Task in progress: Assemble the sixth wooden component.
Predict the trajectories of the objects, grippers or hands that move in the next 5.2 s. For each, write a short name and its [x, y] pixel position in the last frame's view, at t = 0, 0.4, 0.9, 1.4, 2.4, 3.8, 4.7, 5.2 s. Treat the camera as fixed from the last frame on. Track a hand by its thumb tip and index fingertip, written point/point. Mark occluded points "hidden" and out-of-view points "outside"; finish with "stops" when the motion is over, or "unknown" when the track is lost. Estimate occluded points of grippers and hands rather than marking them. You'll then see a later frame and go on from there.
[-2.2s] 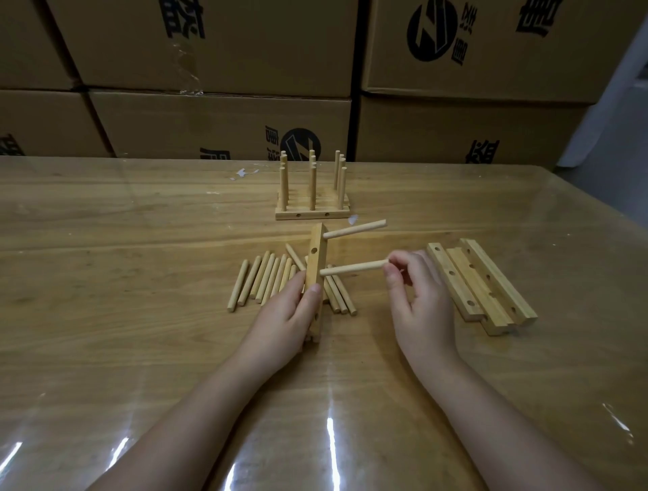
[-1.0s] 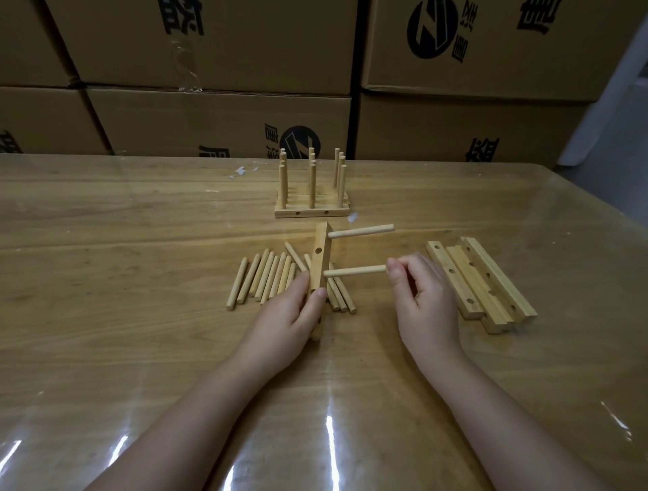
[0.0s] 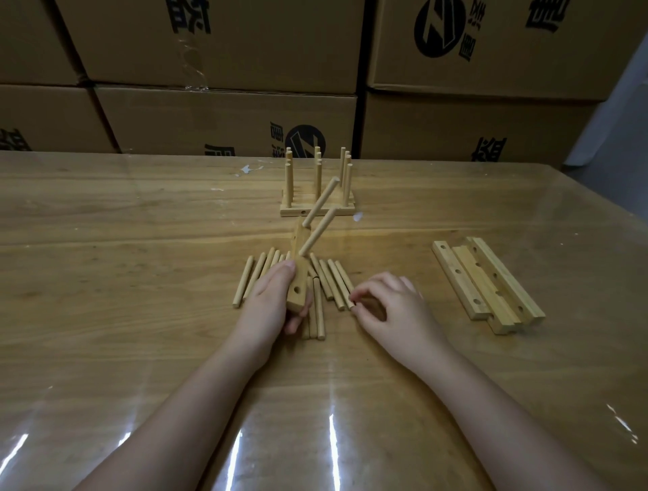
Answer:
wooden bar with holes and fitted peg: [299, 263] [284, 255] [284, 249] [294, 252] [300, 262] [300, 262] [299, 267] [303, 268]
wooden dowel: [318, 232] [296, 218] [297, 210] [296, 209] [310, 222] [314, 228] [332, 243] [336, 246]
wooden dowel: [346, 282] [361, 284] [394, 243] [403, 250] [379, 277] [360, 283] [365, 284] [367, 287]
left hand: [290, 259]/[308, 286] [276, 251]/[300, 277] [277, 254]/[303, 254] [293, 264]/[318, 258] [308, 275]/[324, 272] [317, 290]/[325, 265] [324, 299]/[327, 270] [324, 302]/[328, 274]
right hand: [350, 304]/[345, 296] [378, 292]/[370, 272] [396, 266]/[388, 254] [389, 265]/[378, 255] [376, 273]/[359, 267] [363, 284]/[346, 272] [381, 284]/[352, 278] [378, 288]/[353, 280]

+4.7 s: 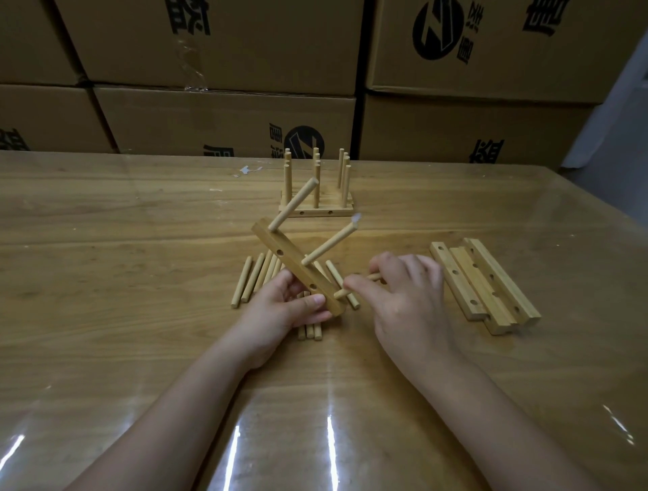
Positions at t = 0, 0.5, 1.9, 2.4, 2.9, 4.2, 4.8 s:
wooden bar with holes and fitted peg: [298, 267] [301, 269] [313, 262] stops
wooden dowel: [330, 244] [335, 247] [351, 244] [352, 250] [357, 252] [357, 252] [352, 245]
wooden dowel: [362, 284] [365, 287] [366, 292] [364, 297] [366, 300] [370, 292] [374, 289]
left hand: [322, 300]/[325, 270] [322, 303]/[326, 274] [324, 298]/[330, 275] [325, 302]/[335, 276] [327, 302]/[335, 276] [321, 296]/[335, 291] [325, 301]/[335, 276]
right hand: [378, 285]/[350, 278] [376, 289]/[351, 281] [360, 296]/[359, 284] [360, 298]/[351, 293] [358, 299]/[351, 295] [370, 286]/[374, 308] [371, 274]/[379, 314]

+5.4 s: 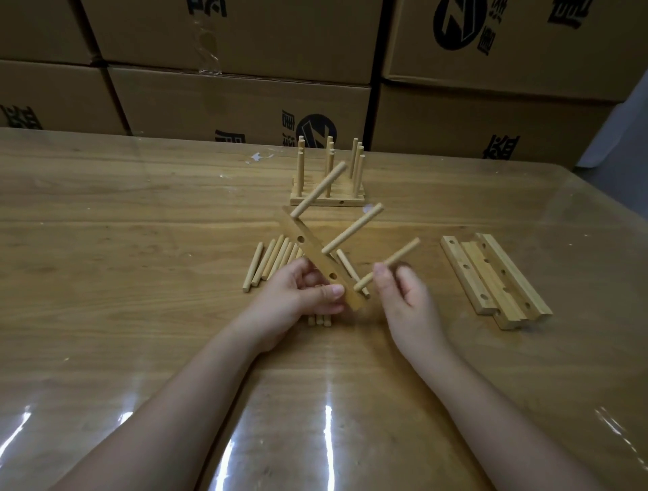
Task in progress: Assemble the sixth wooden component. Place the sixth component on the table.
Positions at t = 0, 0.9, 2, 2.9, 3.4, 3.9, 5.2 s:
wooden bar with holes and fitted peg: [319, 258] [339, 270] [340, 269] [340, 236] [337, 213] [325, 213] [324, 206]
wooden dowel: [352, 229] [352, 228] [360, 229] [355, 196] [345, 182] [327, 183] [328, 180]
wooden dowel: [387, 263] [401, 236] [408, 237] [400, 205] [379, 188] [360, 183] [358, 179]
left hand: [340, 292]/[343, 267] [327, 276]/[334, 262] [334, 274]/[331, 260] [342, 276]/[340, 267] [344, 289]/[344, 277] [343, 290]/[338, 282] [338, 278]/[336, 280]
right hand: [373, 270]/[369, 292] [388, 251]/[379, 232] [388, 247]/[378, 244] [392, 252]/[396, 233] [376, 221]/[378, 212] [360, 214]/[361, 206] [353, 201]/[361, 196]

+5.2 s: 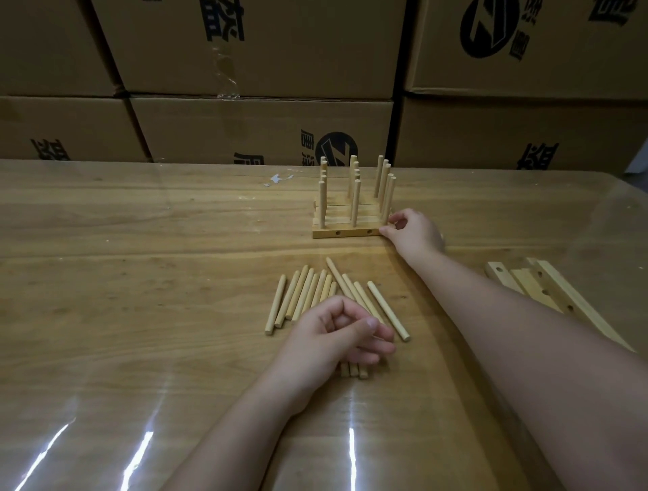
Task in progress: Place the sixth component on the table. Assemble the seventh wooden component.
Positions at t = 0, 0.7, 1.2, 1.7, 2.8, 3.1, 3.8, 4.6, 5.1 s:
wooden bar with holes: [538, 292] [538, 292] [546, 298] [472, 295] [374, 306] [373, 304] [336, 288] [338, 289] [360, 291]
wooden bar with holes: [508, 283] [514, 298] [517, 308] [451, 320] [449, 321] [449, 321] [449, 321] [463, 317] [466, 319]
wooden bar with holes: hidden hidden hidden hidden [491, 334] [491, 334] [491, 334] [505, 329] [508, 330]
wooden dowel: [389, 311] [389, 311] [389, 311] [389, 311] [389, 311] [389, 311] [389, 311] [429, 292] [432, 294]
left hand: [375, 321]/[373, 323] [374, 324]/[373, 325] [373, 322]/[373, 324] [375, 325]/[373, 325] [319, 273]/[336, 278] [315, 272]/[336, 277] [335, 287]/[357, 278] [334, 289]/[355, 280] [353, 299]/[372, 288]
right hand: [381, 223]/[389, 217] [475, 285]/[480, 271] [556, 303]/[554, 275] [483, 303]/[466, 272] [447, 292]/[410, 297] [437, 297]/[410, 306] [410, 319]/[387, 303] [427, 316]/[420, 291] [448, 304]/[435, 292]

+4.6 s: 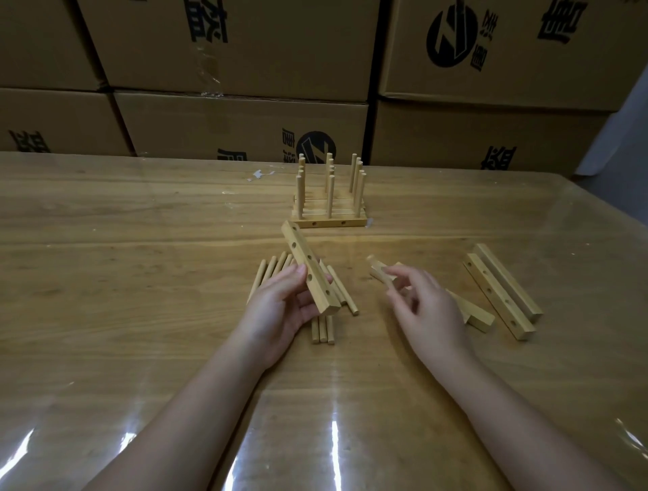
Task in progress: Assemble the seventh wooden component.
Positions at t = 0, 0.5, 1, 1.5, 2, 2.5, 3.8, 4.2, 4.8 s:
wooden bar with holes: [310, 267] [328, 268] [333, 267] [331, 269] [331, 269] [331, 269] [318, 262] [321, 264] [327, 268]
wooden dowel: [390, 271] [389, 271] [372, 285] [385, 278] [407, 276] [393, 291] [370, 305] [371, 305] [371, 313]
left hand: [306, 268]/[326, 261] [322, 275]/[341, 268] [330, 280]/[344, 262] [329, 276]/[343, 262] [331, 278]/[344, 263] [327, 277]/[342, 265] [329, 288]/[334, 266] [334, 292]/[336, 268] [340, 296]/[343, 272]
right hand: [387, 292]/[381, 270] [401, 278]/[392, 269] [378, 293]/[374, 281] [389, 278]/[371, 285] [398, 279]/[392, 271] [383, 294]/[375, 283] [362, 307]/[357, 301] [362, 307]/[358, 300] [359, 313]/[356, 303]

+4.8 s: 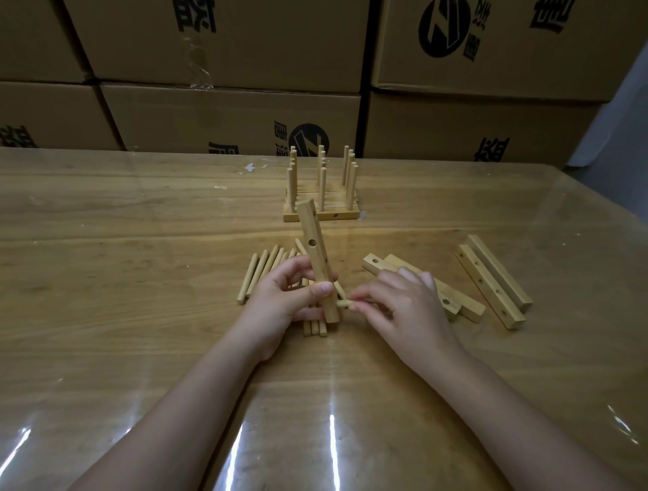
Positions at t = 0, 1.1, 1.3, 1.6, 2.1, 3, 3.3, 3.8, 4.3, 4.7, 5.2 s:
wooden bar with holes: [318, 260] [306, 249] [308, 253] [307, 252] [308, 252] [297, 250] [305, 253] [322, 263] [328, 267] [329, 268] [334, 273]
wooden dowel: [362, 305] [355, 280] [356, 280] [357, 281] [357, 282] [346, 264] [353, 278] [368, 306] [375, 313] [376, 318] [381, 325]
wooden dowel: hidden [336, 282] [336, 282] [336, 282] [336, 282] [336, 282] [364, 291] [402, 261] [368, 286] [368, 279] [371, 278]
left hand: [330, 288]/[333, 265] [311, 262]/[323, 257] [311, 265]/[321, 258] [311, 265]/[321, 259] [312, 265]/[323, 259] [301, 257]/[312, 256] [306, 262]/[319, 260] [325, 276]/[335, 274] [330, 283]/[345, 274] [328, 284]/[344, 278] [338, 292]/[336, 257]
right hand: [350, 305]/[348, 295] [385, 270]/[375, 269] [389, 270]/[376, 274] [388, 270]/[378, 276] [389, 266]/[379, 281] [344, 308]/[331, 298] [369, 293]/[371, 284] [394, 264]/[385, 257] [373, 286]/[360, 279] [370, 285]/[362, 281] [371, 281]/[365, 274]

